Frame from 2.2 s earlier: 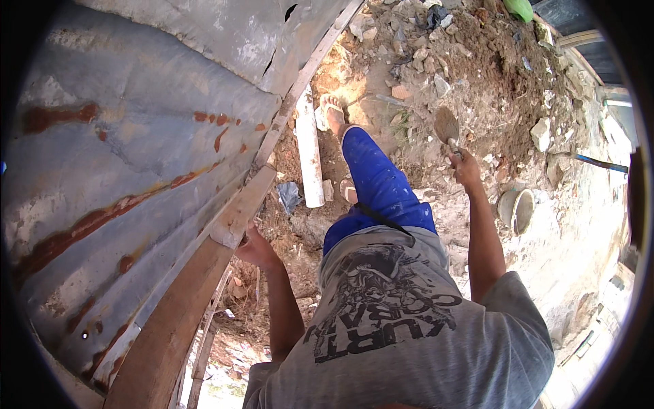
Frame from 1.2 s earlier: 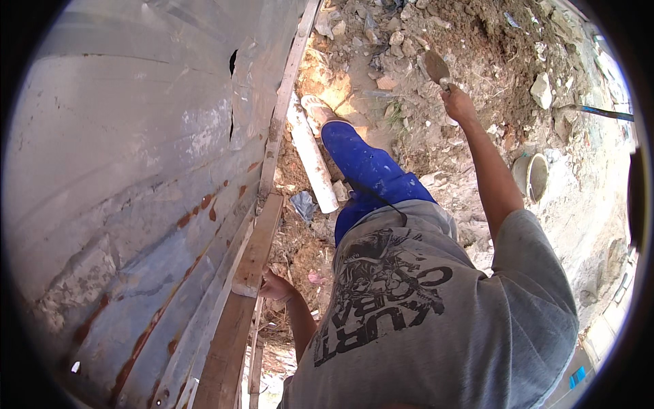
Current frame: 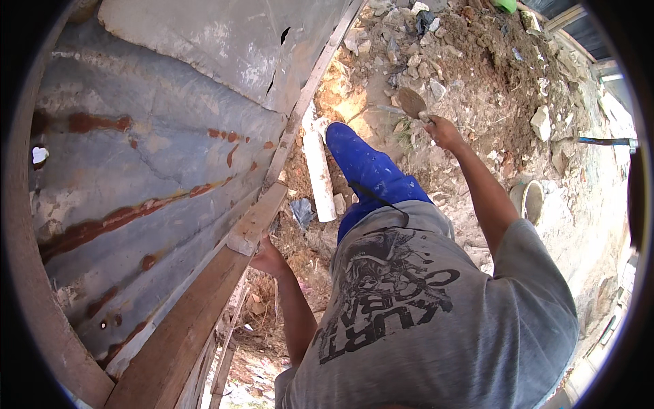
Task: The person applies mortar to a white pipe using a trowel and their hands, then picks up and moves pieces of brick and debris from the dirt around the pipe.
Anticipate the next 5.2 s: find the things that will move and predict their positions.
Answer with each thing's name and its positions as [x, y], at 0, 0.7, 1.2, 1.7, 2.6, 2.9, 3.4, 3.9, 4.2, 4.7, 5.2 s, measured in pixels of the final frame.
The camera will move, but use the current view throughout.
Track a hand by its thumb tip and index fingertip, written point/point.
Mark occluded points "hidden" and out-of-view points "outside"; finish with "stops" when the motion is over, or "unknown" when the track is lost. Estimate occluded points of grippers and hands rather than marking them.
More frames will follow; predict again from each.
metal trowel: [417, 108] [508, 163] [543, 99] [569, 91] [581, 90] [563, 74] [513, 78] [510, 98] [512, 93] [490, 148] [446, 139]
large orange brick chunk: hidden hidden outside outside [483, 3] [449, 60] [349, 181] [328, 119] stops
left hand: [261, 234]/[240, 239] [288, 222]/[278, 230] [437, 118]/[427, 106] [488, 15]/[475, 5] [490, 6]/[471, 8] [455, 58]/[454, 58] [355, 177]/[350, 184] [352, 180]/[340, 180] [290, 247]/[261, 260] [247, 246]/[227, 263] [244, 251]/[228, 267]
right hand: [425, 127]/[427, 121] [506, 183]/[499, 187] [538, 115]/[535, 116] [568, 102]/[564, 100] [573, 102]/[575, 105] [559, 89]/[557, 92] [514, 99]/[511, 98] [509, 119]/[510, 123] [518, 116]/[518, 114] [482, 165]/[485, 165] [447, 156]/[452, 150]

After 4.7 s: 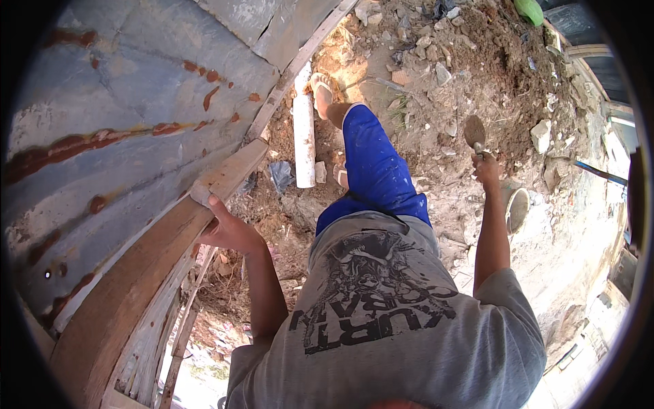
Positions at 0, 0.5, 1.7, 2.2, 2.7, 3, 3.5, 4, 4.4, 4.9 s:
metal trowel: [476, 139] [432, 121] [390, 99] [419, 143] [403, 132] [410, 112] [478, 131] [479, 134] [492, 139] [477, 136]
small reddish brick piece: [328, 162] [328, 162] [328, 162] [328, 162] [328, 162] [328, 162] [328, 162] [328, 162] [327, 164] [315, 118]
left hand: [206, 204]/[184, 224] [203, 211]/[186, 228] [191, 213]/[177, 229] [188, 210]/[181, 217] [191, 217]/[181, 228] [188, 207]/[177, 218] [292, 204]/[269, 208] [332, 174]/[322, 178] [329, 164]/[324, 171] [306, 139]/[313, 147]
right hand: [466, 153]/[468, 155] [431, 138]/[436, 134] [401, 120]/[404, 114] [424, 166]/[428, 161] [407, 152]/[411, 148] [419, 136]/[422, 127] [484, 139]/[486, 140] [488, 145]/[485, 138] [502, 150]/[503, 144] [485, 148]/[485, 140]

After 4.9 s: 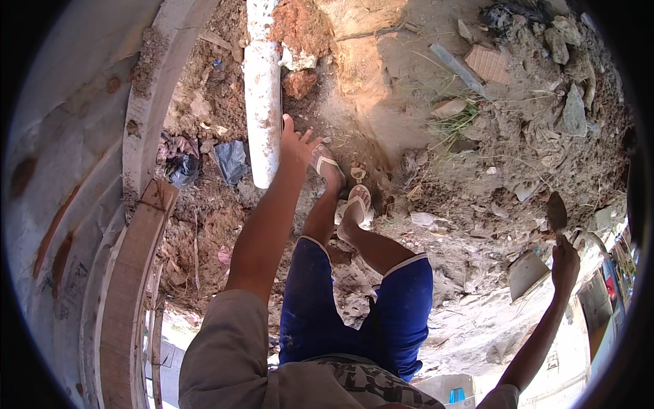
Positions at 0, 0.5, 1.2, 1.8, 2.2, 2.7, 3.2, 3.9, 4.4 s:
metal trowel: [557, 219] [559, 208] [563, 209] [563, 206] [563, 209] [558, 200] stops
left hand: [279, 119]/[293, 125] [244, 273]/[244, 265] [198, 336]/[171, 316] [123, 383]/[114, 365] [135, 388]/[121, 368] [129, 381]/[116, 360] [134, 363]/[130, 355] [127, 387]/[129, 368] [125, 370]/[128, 357]
right hand: [559, 249]/[562, 232] [560, 227]/[560, 223] [567, 208]/[565, 209] [569, 206]/[566, 207] [568, 212]/[565, 208] [566, 205]/[563, 198] [565, 203]/[563, 201] [569, 209]/[565, 206] [566, 209]/[563, 203]

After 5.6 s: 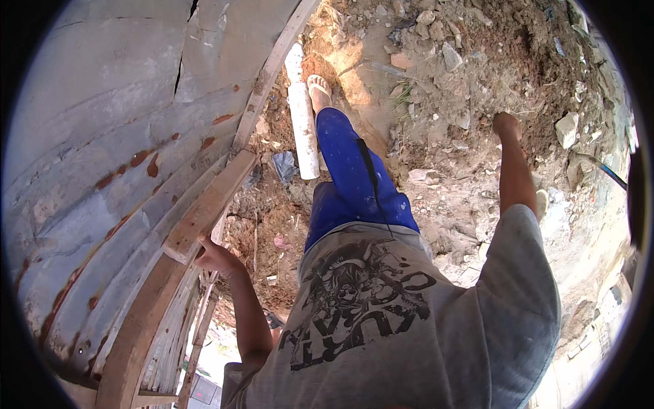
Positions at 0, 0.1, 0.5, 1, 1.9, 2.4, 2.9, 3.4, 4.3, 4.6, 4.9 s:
metal trowel: [497, 120] [498, 120] [497, 127] [501, 126] [497, 120] [497, 120] [495, 113] [494, 119] [497, 162] [475, 171] [473, 177]
left hand: [199, 232]/[207, 246] [200, 230]/[214, 246] [204, 240]/[198, 257] [203, 228]/[205, 237] [195, 225]/[204, 233] [196, 227]/[195, 226] [199, 227]/[195, 228] [202, 227]/[187, 235] [311, 236]/[308, 228] [282, 223]/[279, 215] [296, 199]/[295, 198]
right hand: [502, 123]/[502, 122] [503, 124]/[503, 123] [499, 127]/[499, 123] [503, 132]/[502, 125] [502, 132]/[503, 127] [503, 131]/[505, 133] [499, 133]/[500, 132] [501, 135]/[501, 134] [498, 184]/[499, 183] [481, 190]/[481, 188] [479, 198]/[479, 197]

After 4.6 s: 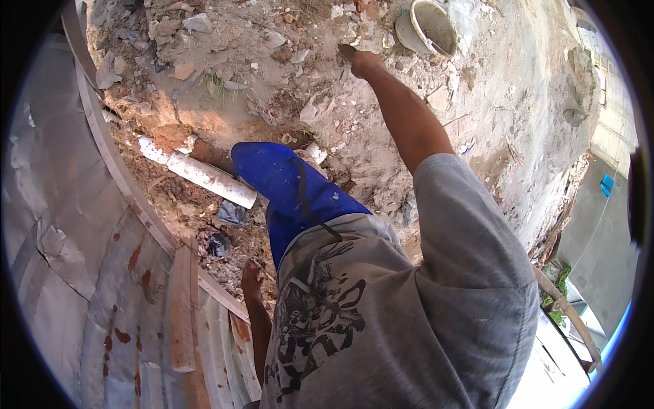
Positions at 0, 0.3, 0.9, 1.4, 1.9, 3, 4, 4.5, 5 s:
metal trowel: [349, 53] [355, 59] [386, 72] [448, 44] outside outside stops
white mortar bucket: [427, 28] [427, 28] [427, 28] [427, 28] outside outside stops
blue-handled hoe: outside outside outside outside outside outside hidden hidden [571, 122]
left hand: [253, 265]/[250, 260] [239, 241]/[241, 240] [288, 193]/[262, 182] [454, 102]/[410, 54] [489, 62]/[446, 25] [584, 66]/[564, 77] [596, 75]/[574, 87] [570, 97]/[558, 91] [547, 188]/[536, 185]
right hand: [359, 64]/[359, 62] [367, 72]/[367, 71] [429, 94]/[429, 92] [460, 45]/[460, 45] outside unknown

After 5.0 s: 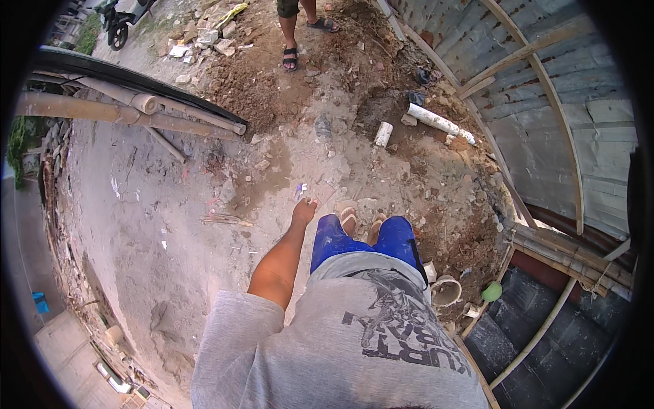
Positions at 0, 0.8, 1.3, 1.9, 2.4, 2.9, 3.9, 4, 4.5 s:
blue-handled hoe: [397, 234] [301, 80] [256, 20] outside outside outside outside outside outside
left hand: [317, 201]/[308, 198] [204, 188]/[204, 191] [232, 131]/[238, 136] [190, 46]/[195, 52] [188, 3]/[189, 10] outside outside outside outside
right hand: [429, 321]/[432, 320] [341, 76]/[340, 73] [276, 15]/[279, 15] outside outside outside outside outside outside

